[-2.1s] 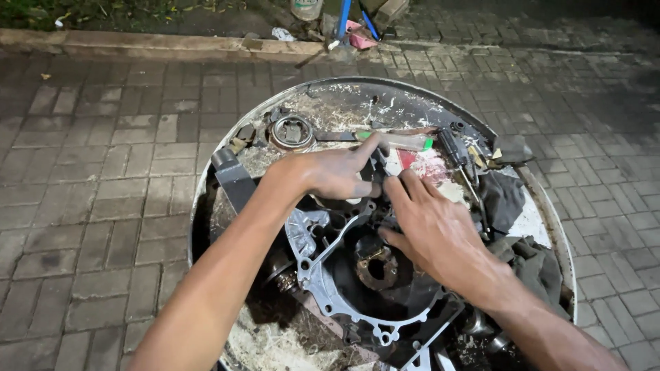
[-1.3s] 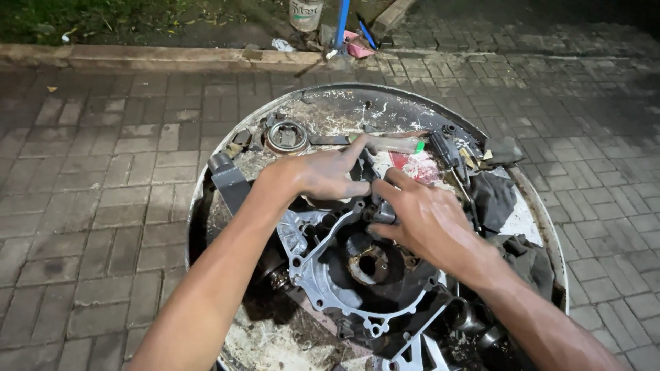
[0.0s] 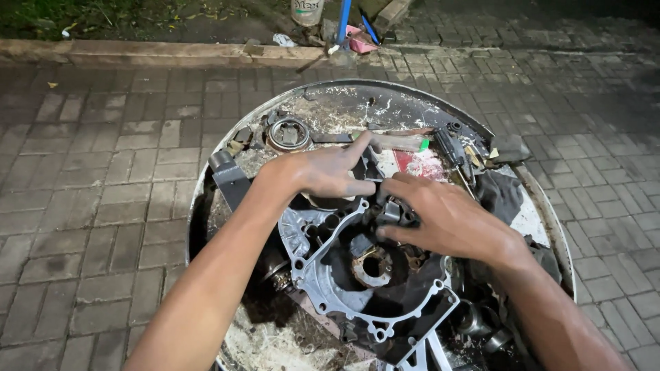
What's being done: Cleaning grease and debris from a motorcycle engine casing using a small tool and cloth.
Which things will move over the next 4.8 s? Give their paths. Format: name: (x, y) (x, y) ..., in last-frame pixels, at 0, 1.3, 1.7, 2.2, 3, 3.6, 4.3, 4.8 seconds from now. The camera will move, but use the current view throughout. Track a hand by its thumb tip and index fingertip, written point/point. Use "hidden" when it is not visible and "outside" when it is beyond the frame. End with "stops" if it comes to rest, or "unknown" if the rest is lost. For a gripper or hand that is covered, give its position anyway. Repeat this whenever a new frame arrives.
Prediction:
small folded grey abrasive cloth: (390, 214) (385, 223) (385, 222) (379, 224) (383, 224) (384, 223) (387, 218) (385, 225)
left hand: (392, 197)/(366, 134) (392, 199)/(368, 136) (388, 197)/(367, 135) (376, 190)/(370, 131) (372, 190)/(370, 128) (384, 191)/(372, 129) (365, 189)/(369, 129) (379, 192)/(371, 126)
right hand: (392, 239)/(380, 194) (390, 246)/(380, 194) (397, 244)/(391, 191) (379, 225)/(376, 184) (384, 220)/(385, 205) (390, 238)/(392, 222) (372, 219)/(388, 193) (392, 236)/(402, 174)

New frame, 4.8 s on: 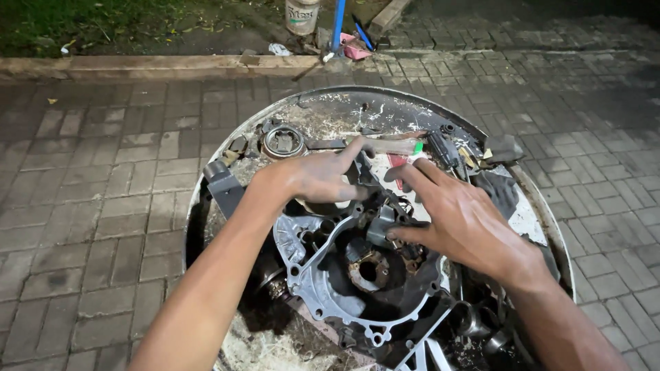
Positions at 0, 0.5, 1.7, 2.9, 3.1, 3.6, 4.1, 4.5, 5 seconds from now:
left hand: (373, 195)/(364, 131) (366, 195)/(363, 134) (371, 195)/(363, 134) (382, 200)/(362, 143) (389, 200)/(362, 145) (391, 211)/(362, 148) (383, 204)/(363, 150) (383, 202)/(361, 156) (385, 204)/(361, 158)
right hand: (387, 239)/(395, 177) (396, 237)/(398, 182) (409, 235)/(395, 244) (387, 247)/(396, 197) (388, 246)/(398, 201) (388, 243)/(385, 180) (388, 255)/(367, 168) (390, 248)/(367, 170) (390, 246)/(363, 166)

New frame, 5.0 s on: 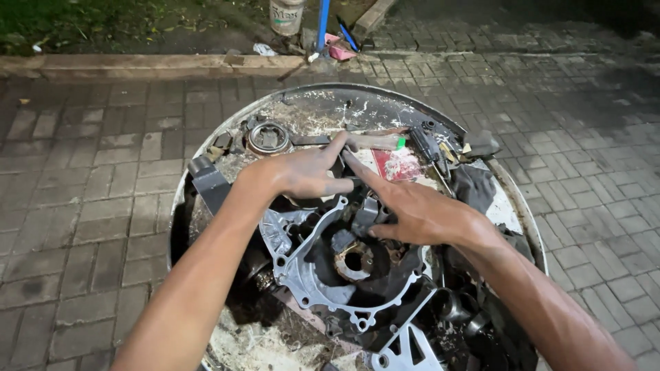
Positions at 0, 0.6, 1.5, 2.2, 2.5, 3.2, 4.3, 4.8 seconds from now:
left hand: (367, 194)/(344, 151) (368, 199)/(343, 146) (351, 183)/(339, 129) (347, 191)/(344, 133) (354, 184)/(342, 129) (358, 184)/(346, 127) (349, 185)/(345, 130) (352, 184)/(344, 125)
right hand: (373, 235)/(346, 158) (363, 231)/(348, 160) (354, 226)/(352, 142) (361, 229)/(355, 164) (365, 233)/(362, 223) (372, 226)/(369, 225) (390, 225)/(363, 229) (388, 228)/(385, 244)

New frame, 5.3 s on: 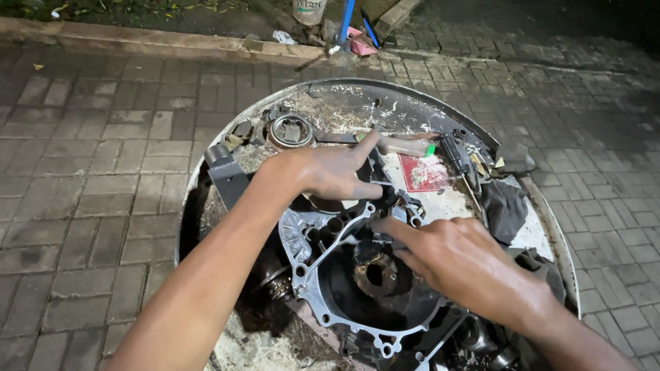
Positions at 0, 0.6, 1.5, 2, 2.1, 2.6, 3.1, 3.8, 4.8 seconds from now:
small folded grey abrasive cloth: (382, 227) (379, 227) (391, 231) (392, 231) (393, 230) (394, 233) (380, 244) (388, 272) (381, 273)
left hand: (383, 194)/(381, 128) (382, 194)/(379, 130) (385, 192)/(378, 129) (381, 192)/(378, 128) (382, 193)/(378, 129) (384, 191)/(377, 128) (383, 194)/(390, 142) (384, 196)/(389, 139) (384, 197)/(388, 136)
right hand: (403, 250)/(381, 223) (390, 241)/(373, 224) (406, 231)/(397, 211) (420, 247)/(397, 238) (428, 241)/(406, 227) (416, 225)/(400, 219) (396, 249)/(379, 240) (378, 285)/(365, 258) (383, 289)/(369, 279)

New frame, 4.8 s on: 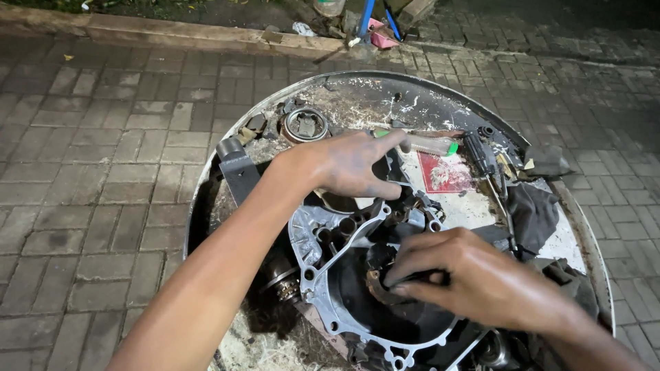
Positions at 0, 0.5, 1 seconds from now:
right hand: (398, 298)/(383, 286) (394, 303)/(386, 292) (381, 297)/(379, 282)

